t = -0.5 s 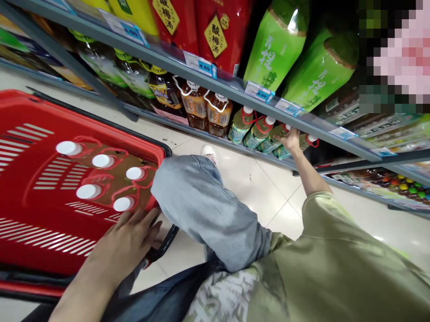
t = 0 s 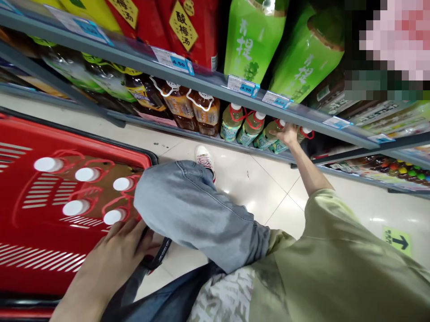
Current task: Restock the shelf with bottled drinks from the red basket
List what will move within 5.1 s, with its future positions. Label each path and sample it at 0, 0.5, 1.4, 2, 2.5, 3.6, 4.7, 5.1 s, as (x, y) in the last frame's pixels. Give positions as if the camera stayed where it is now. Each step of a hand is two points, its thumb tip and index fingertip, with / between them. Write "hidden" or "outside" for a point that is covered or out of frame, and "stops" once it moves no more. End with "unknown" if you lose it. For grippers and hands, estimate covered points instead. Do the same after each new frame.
guava drink bottle with teal label: (123, 211) (123, 211) hidden hidden hidden (24, 321) outside outside
right hand: (273, 124)/(279, 128) (273, 134)/(286, 124) (121, 249)/(108, 243) (117, 271)/(116, 249) (98, 269)/(90, 251) outside unknown

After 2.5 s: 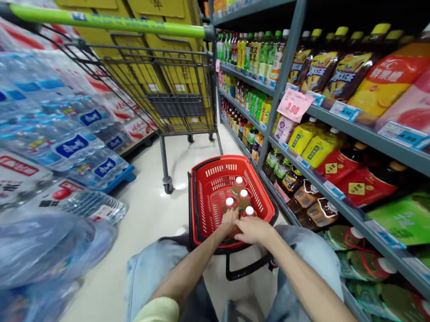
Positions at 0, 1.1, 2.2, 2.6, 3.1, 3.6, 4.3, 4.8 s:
guava drink bottle with teal label: hidden (210, 227) (252, 185) (255, 186) (255, 190) (248, 203) (258, 207) (287, 198)
left hand: (240, 220)/(238, 213) (214, 214)/(210, 205) (237, 211)/(230, 193) (233, 215)/(246, 214) (237, 227)/(253, 230) (227, 235)/(228, 238) (244, 243)/(234, 210) (262, 222)/(263, 194)
right hand: (236, 238)/(236, 226) (204, 244)/(209, 215) (273, 172)/(261, 172) (282, 163)/(268, 164) (281, 162)/(265, 160) (290, 166)/(271, 163) (282, 178)/(280, 180) (309, 188)/(313, 184)

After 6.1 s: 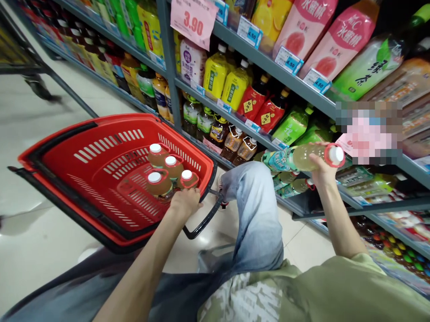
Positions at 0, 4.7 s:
right hand: (310, 156)/(321, 148) (284, 198)/(280, 198)

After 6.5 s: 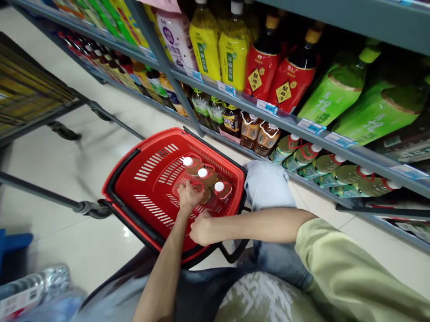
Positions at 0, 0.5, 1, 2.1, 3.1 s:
guava drink bottle with teal label: (195, 191) (198, 200) (185, 207) (169, 178) (221, 162)
left hand: (204, 189)/(193, 182) (207, 207)/(196, 193) (194, 210)/(184, 194) (150, 238)/(141, 198) (192, 210)/(214, 196)
right hand: (202, 234)/(204, 236) (210, 234)/(210, 230) (199, 229)/(191, 205) (180, 167)/(179, 144) (244, 107)/(228, 104)

